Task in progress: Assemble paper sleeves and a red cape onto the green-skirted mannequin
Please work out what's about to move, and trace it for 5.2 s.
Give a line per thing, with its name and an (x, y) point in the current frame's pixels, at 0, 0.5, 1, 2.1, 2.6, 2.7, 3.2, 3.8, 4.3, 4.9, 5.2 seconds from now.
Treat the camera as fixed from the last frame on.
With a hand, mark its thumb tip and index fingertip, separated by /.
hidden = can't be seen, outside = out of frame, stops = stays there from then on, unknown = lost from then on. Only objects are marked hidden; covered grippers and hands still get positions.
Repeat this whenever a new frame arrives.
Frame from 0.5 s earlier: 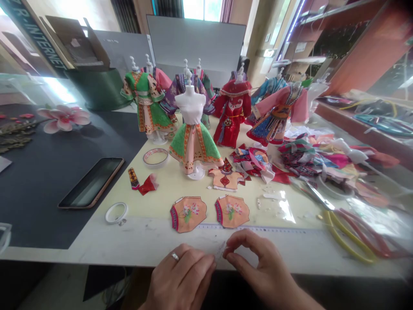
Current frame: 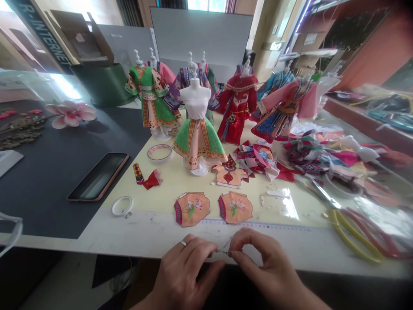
thin rhinestone strip: (224, 251) (226, 262) (228, 259) (225, 254) (222, 261) (223, 261) (224, 260) stops
left hand: (216, 256)/(216, 253) (223, 263)/(230, 263) (222, 264)/(215, 270) (215, 248)/(205, 264) (215, 247)/(209, 248) (213, 241)/(213, 244) (216, 263)/(221, 261) (218, 265)/(217, 262) (216, 265)/(219, 268) (215, 259)/(216, 269) (212, 260)/(217, 265)
right hand: (235, 250)/(237, 258) (229, 257)/(236, 264) (234, 255)/(243, 260) (234, 248)/(241, 255) (231, 257)/(238, 264) (231, 257)/(237, 264) (231, 255)/(238, 261) (230, 253)/(237, 261) stops

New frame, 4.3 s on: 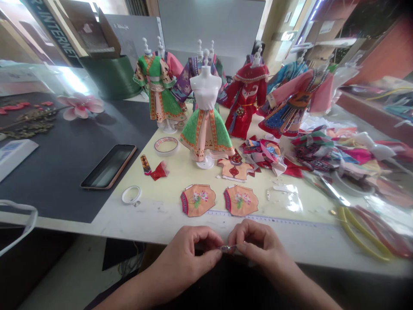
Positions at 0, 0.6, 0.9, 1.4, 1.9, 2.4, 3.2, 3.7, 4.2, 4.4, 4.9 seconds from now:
thin rhinestone strip: (228, 248) (230, 247) (228, 246) (228, 246) (225, 242) (225, 236) (226, 251) (229, 260) (233, 242) (233, 240) (230, 241)
left hand: (222, 252)/(224, 256) (221, 246)/(222, 256) (218, 248)/(223, 253) (221, 245)/(220, 254) (218, 244)/(217, 256) (218, 240)/(213, 248) (223, 250)/(222, 265) (228, 263)/(222, 279) (218, 227)/(218, 239) (222, 233)/(219, 229) (226, 236)/(216, 222)
right hand: (235, 242)/(241, 248) (233, 241)/(239, 248) (234, 240)/(240, 248) (233, 241)/(240, 249) (235, 235)/(236, 245) (253, 218)/(244, 215) (235, 251)/(228, 260) (237, 262)/(233, 274) (235, 245)/(226, 243) (235, 243)/(224, 240) (237, 258)/(218, 237)

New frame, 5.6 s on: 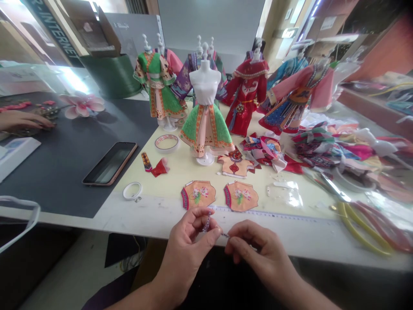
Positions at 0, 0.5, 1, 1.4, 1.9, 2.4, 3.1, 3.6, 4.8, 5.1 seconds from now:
thin rhinestone strip: (225, 235) (240, 217) (264, 222) (261, 221) (242, 223) (236, 202) (235, 201) (233, 198) stops
thin rhinestone strip: (206, 225) (212, 201) (219, 199) (224, 198) (231, 206) (224, 191) (222, 192) (210, 184) (221, 191) (221, 188)
left hand: (220, 224)/(211, 213) (214, 209)/(219, 191) (235, 205)/(248, 192) (227, 205)/(228, 187) (238, 215)/(234, 197) (225, 194)/(227, 181) (222, 196)/(224, 182) (211, 188)/(214, 177) (225, 194)/(227, 185) (221, 191)/(225, 179)
right hand: (231, 239)/(230, 247) (249, 226)/(247, 233) (275, 230)/(273, 239) (269, 227)/(269, 237) (250, 227)/(249, 235) (242, 203)/(240, 208) (243, 203)/(247, 211) (240, 198)/(244, 210) stops

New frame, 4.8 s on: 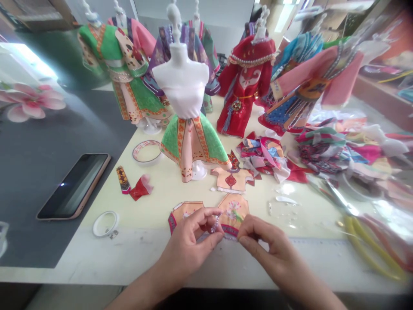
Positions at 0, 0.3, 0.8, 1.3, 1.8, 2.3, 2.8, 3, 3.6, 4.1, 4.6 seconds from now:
thin rhinestone strip: (231, 236) (231, 229) (234, 235) (238, 241) (241, 251) (239, 237) (237, 232) stops
thin rhinestone strip: (216, 225) (217, 219) (219, 218) (219, 225) (220, 230) (223, 220) (223, 222) (222, 222) hidden hidden hidden
left hand: (221, 231)/(223, 215) (217, 222)/(221, 206) (221, 224)/(224, 205) (223, 232)/(223, 211) (224, 238)/(224, 215) (221, 220)/(231, 204) stops
right hand: (240, 234)/(246, 249) (238, 227)/(243, 239) (240, 229)/(247, 241) (248, 231)/(243, 239) (244, 234)/(243, 244) (246, 231)/(251, 244) (244, 232)/(250, 243) stops

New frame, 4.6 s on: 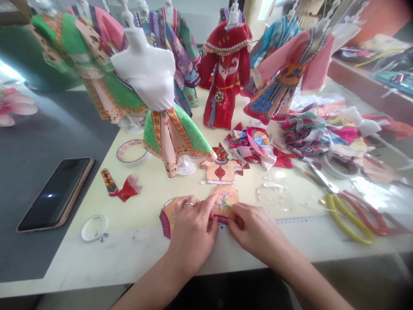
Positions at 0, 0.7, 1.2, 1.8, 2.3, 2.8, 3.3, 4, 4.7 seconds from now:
left hand: (210, 214)/(219, 195) (209, 214)/(219, 191) (208, 214)/(219, 189) (208, 214)/(220, 188) (200, 217)/(207, 194) (208, 235)/(217, 212) (208, 235)/(217, 212) (206, 237)/(213, 214) (208, 233)/(218, 211)
right hand: (233, 220)/(239, 227) (235, 219)/(241, 227) (235, 219)/(238, 225) (230, 233)/(221, 218) (228, 237)/(222, 218) (232, 242)/(224, 219) (245, 242)/(233, 220) (241, 238)/(231, 222) (242, 240)/(232, 222)

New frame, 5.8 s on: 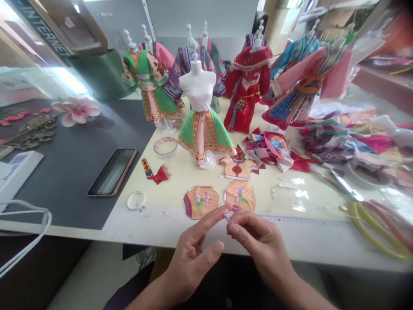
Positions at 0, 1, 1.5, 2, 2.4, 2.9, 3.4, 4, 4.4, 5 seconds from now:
thin rhinestone strip: (228, 217) (231, 226) (210, 243) (200, 241) (195, 238) (196, 235) (194, 219) stops
left hand: (222, 241)/(228, 213) (193, 224)/(194, 208) (203, 237)/(205, 245) (192, 236)/(193, 247) (185, 235)/(185, 244) (184, 233)/(187, 238) (174, 232)/(178, 228) (176, 235)/(180, 231) (178, 235)/(182, 231) (181, 237)/(184, 231)
right hand: (230, 224)/(231, 235) (234, 230)/(237, 240) (216, 246)/(221, 257) (209, 244)/(206, 243) (203, 244)/(204, 244) (205, 233)/(208, 245) (204, 218)/(208, 228) (203, 215)/(205, 225) stops

